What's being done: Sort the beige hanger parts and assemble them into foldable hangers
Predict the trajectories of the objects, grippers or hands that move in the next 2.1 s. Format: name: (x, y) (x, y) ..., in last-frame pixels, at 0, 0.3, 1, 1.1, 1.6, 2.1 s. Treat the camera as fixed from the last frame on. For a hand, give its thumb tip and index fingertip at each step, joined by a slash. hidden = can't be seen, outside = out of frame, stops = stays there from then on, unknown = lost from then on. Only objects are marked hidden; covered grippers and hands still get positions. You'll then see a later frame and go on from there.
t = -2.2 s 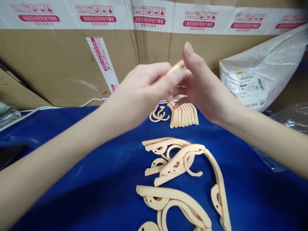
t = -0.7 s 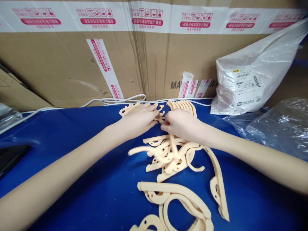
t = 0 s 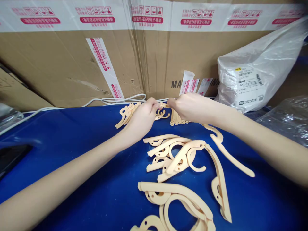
beige folding hanger: (214, 133) (237, 111) (237, 104) (236, 106) (178, 81) (158, 107)
beige hanger hook: hidden (152, 98) (153, 106) (154, 107) hidden hidden
left hand: (158, 103)/(158, 111) (152, 99)/(152, 103) (153, 104)/(150, 109) (152, 106)/(149, 110) (163, 88)/(173, 98) (162, 97)/(166, 104)
right hand: (180, 106)/(173, 108) (185, 91)/(195, 99) (193, 73)/(180, 79) (192, 73)/(180, 79) (208, 58)/(220, 51) (174, 97)/(171, 98)

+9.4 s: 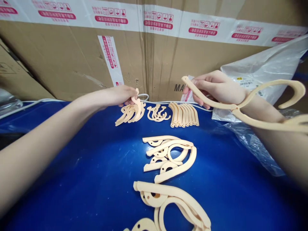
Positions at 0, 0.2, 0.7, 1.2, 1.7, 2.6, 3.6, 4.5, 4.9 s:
beige folding hanger: (236, 108) (239, 107) (170, 92) (162, 88) (161, 97) (158, 104) (167, 106) (167, 106) (162, 106)
beige hanger end piece: (137, 103) (133, 109) hidden hidden hidden hidden hidden hidden hidden
curved beige hanger arm: hidden hidden hidden hidden hidden (191, 107) (195, 114) (195, 115) (197, 120)
left hand: (140, 95)/(135, 102) (135, 105)/(130, 109) (181, 102)/(177, 108) (163, 121)/(173, 104) (172, 113)/(170, 116) (174, 109)/(171, 106) (178, 107)/(179, 105) (177, 104)/(178, 103) (176, 99)/(173, 100)
right hand: (190, 85)/(186, 96) (189, 79)/(182, 92) (206, 73)/(209, 71) (180, 95)/(181, 93) (180, 98)/(179, 98) (187, 101)/(188, 108) (188, 106)/(190, 100) (187, 115)/(190, 111) (180, 118)/(175, 103)

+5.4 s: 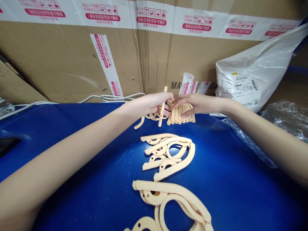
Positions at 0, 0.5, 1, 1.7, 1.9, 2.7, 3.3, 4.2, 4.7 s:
beige folding hanger: (163, 106) (163, 104) (172, 102) (172, 85) (178, 91) (173, 78) (162, 92) (195, 83) (197, 82)
left hand: (175, 101)/(176, 102) (175, 98)/(175, 99) (180, 80)/(172, 94) (169, 83)/(157, 100) (165, 85)/(160, 101) (165, 82)/(165, 90) (160, 84)/(156, 100) (136, 96)/(132, 109) (146, 118)/(144, 101)
right hand: (180, 117)/(171, 113) (179, 118)/(171, 115) (169, 87)/(169, 100) (180, 87)/(180, 90) (176, 91)/(178, 98) (198, 72)/(207, 67) (170, 96)/(172, 104) (188, 78)/(190, 82) (192, 86)/(196, 85)

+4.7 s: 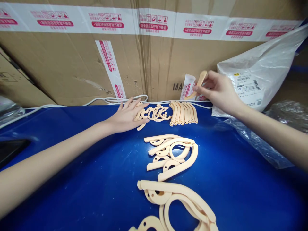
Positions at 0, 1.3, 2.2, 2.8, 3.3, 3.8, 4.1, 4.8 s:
beige folding hanger: (182, 153) (181, 154) (208, 119) (203, 114) (205, 110) (158, 83) (155, 95) (146, 112)
beige hanger end piece: hidden hidden hidden (141, 103) (116, 112) hidden hidden hidden
left hand: (149, 119)/(147, 103) (144, 110)/(145, 102) (162, 89)/(161, 101) (144, 90)/(134, 99) (129, 105)/(119, 108) (164, 107)/(164, 103) (157, 118)/(163, 110) (160, 115)/(160, 116)
right hand: (194, 88)/(198, 87) (173, 147)/(169, 143) (177, 87)/(179, 85) (176, 91)/(175, 101) (188, 83)/(179, 85) (190, 80)/(201, 74) (178, 92)/(178, 86) (188, 95)/(187, 96)

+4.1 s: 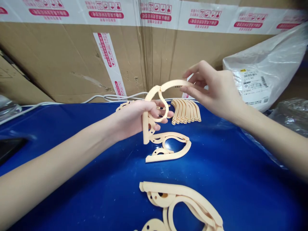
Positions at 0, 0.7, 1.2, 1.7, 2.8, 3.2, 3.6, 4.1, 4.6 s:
beige folding hanger: (159, 92) (148, 110) (164, 109) (165, 109) (182, 85) (181, 79) (186, 85) (187, 89) (206, 105)
curved beige hanger arm: hidden (190, 90) (199, 107) (197, 109) hidden hidden hidden hidden hidden
left hand: (161, 117)/(167, 107) (164, 113)/(163, 114) (181, 105)/(177, 108) (180, 106)/(177, 107) (176, 71)/(173, 83) (165, 83)/(167, 93) (167, 82)/(161, 96) (166, 90)/(164, 101) (172, 98)/(169, 105)
right hand: (183, 88)/(184, 82) (192, 92)/(191, 93) (192, 103)/(192, 100) (190, 103)/(189, 101) (180, 80)/(179, 88) (186, 82)/(182, 79) (188, 85)/(184, 92) (188, 89)/(188, 93) (183, 95)/(184, 99)

